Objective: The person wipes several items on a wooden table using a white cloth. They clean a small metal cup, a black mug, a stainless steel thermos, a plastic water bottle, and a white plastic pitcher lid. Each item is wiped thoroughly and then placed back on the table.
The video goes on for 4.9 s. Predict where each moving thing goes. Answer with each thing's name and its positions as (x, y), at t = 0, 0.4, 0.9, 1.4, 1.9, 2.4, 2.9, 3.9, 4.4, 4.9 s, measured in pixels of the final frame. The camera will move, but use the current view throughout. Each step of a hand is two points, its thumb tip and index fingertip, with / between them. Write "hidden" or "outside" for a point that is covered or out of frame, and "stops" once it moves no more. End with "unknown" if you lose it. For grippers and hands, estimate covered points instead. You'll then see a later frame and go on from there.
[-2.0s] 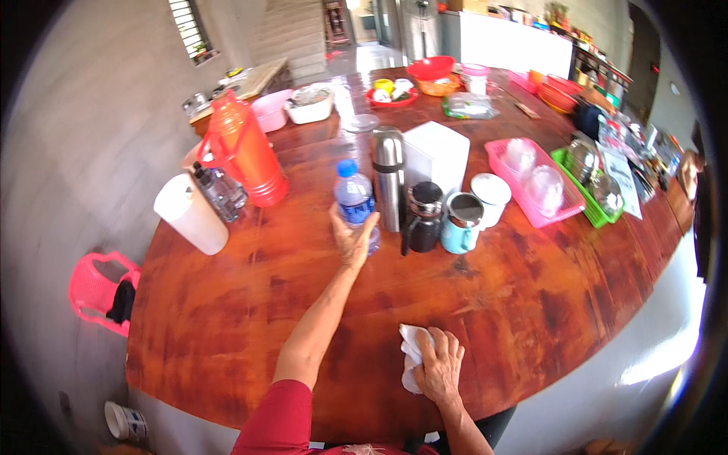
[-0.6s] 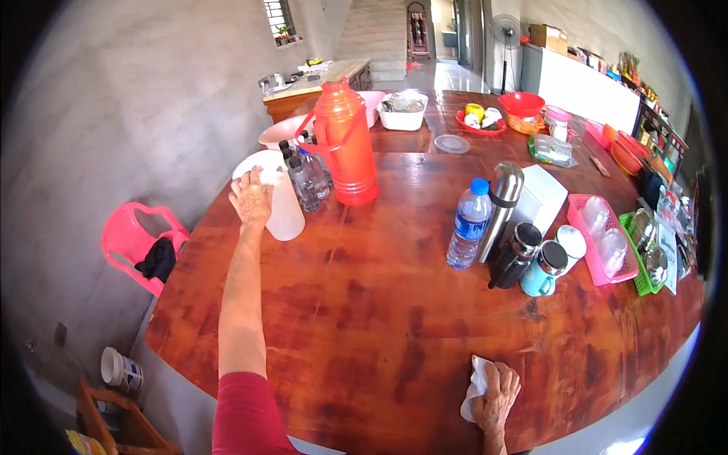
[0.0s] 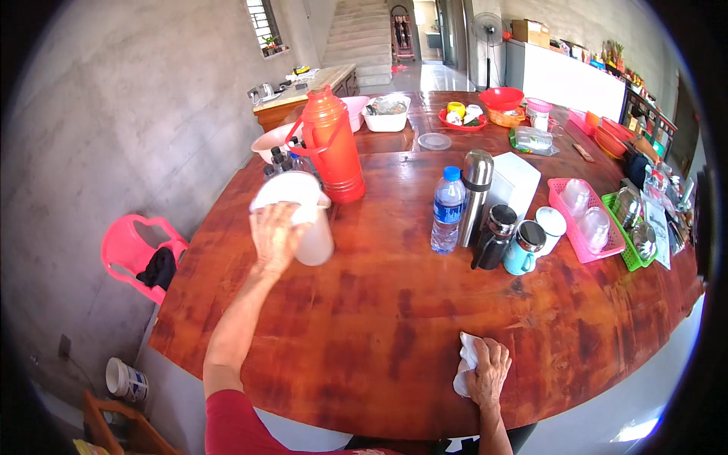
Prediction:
white cloth: (466, 363) (494, 359) (464, 366) (456, 366) (456, 363) (487, 359) (527, 383) (513, 374) (535, 363) (503, 351)
translucent plastic pitcher: (305, 227) (471, 295) (492, 302) (476, 301) (481, 298) (478, 288) (476, 279) stops
white round pitcher lid: (289, 196) (474, 259) (520, 273) (510, 270) (516, 264) (579, 345) (532, 367) (523, 353) (518, 357) (524, 352)
left hand: (305, 226)/(297, 208) (465, 304)/(473, 279) (490, 308)/(503, 277) (488, 281)/(483, 258) (486, 266)/(483, 238) (515, 312)/(519, 271) (519, 371)/(520, 338) (504, 350)/(506, 337) (503, 354)/(503, 339) (490, 335)/(497, 336)
right hand: (473, 369)/(478, 343) (497, 369)/(508, 342) (468, 372)/(476, 347) (466, 369)/(465, 342) (466, 368)/(469, 342) (489, 357)/(501, 335) (525, 381)/(555, 359) (501, 387)/(518, 367) (533, 374)/(546, 347) (489, 372)/(502, 354)

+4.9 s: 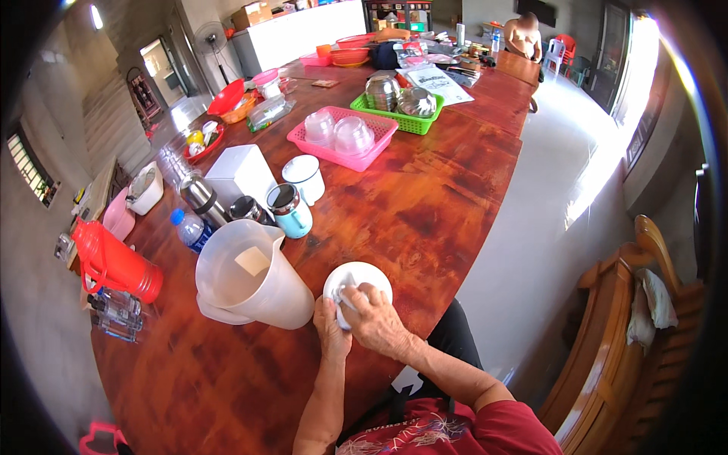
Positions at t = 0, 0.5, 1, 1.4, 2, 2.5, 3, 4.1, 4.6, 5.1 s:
white cloth: (345, 301) (346, 303) (345, 300) (334, 290) (348, 330) (352, 287) (352, 331) (339, 319) (342, 276) (349, 326)
right hand: (353, 324)/(345, 305) (352, 314)/(347, 298) (353, 309)/(341, 292) (335, 298)/(331, 274) (357, 342)/(341, 326) (357, 297)/(352, 281) (362, 343)/(350, 328) (351, 333)/(339, 309) (355, 285)/(349, 257) (363, 336)/(349, 315)

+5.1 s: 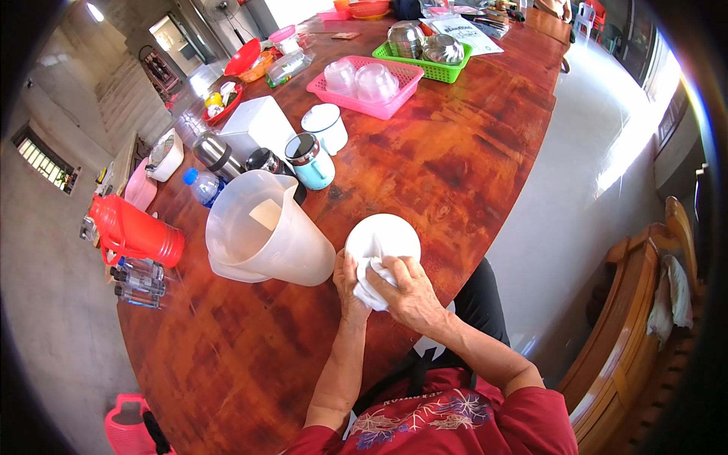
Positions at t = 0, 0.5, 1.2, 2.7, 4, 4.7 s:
white cloth: (371, 283) (387, 222) (406, 293) (374, 221) (374, 293) (435, 227)
white round pitcher lid: (383, 247) (379, 253) (382, 252) (385, 261) (410, 255) (414, 266)
left hand: (344, 255)/(359, 246) (365, 256)/(360, 242) (355, 256)/(356, 242) (368, 264)/(363, 246) (410, 289)/(403, 269) (422, 294)/(402, 266)
right hand: (386, 295)/(370, 272) (401, 240)/(394, 205) (415, 299)/(401, 283) (381, 225)/(385, 214) (401, 303)/(384, 282) (439, 231)/(422, 219)

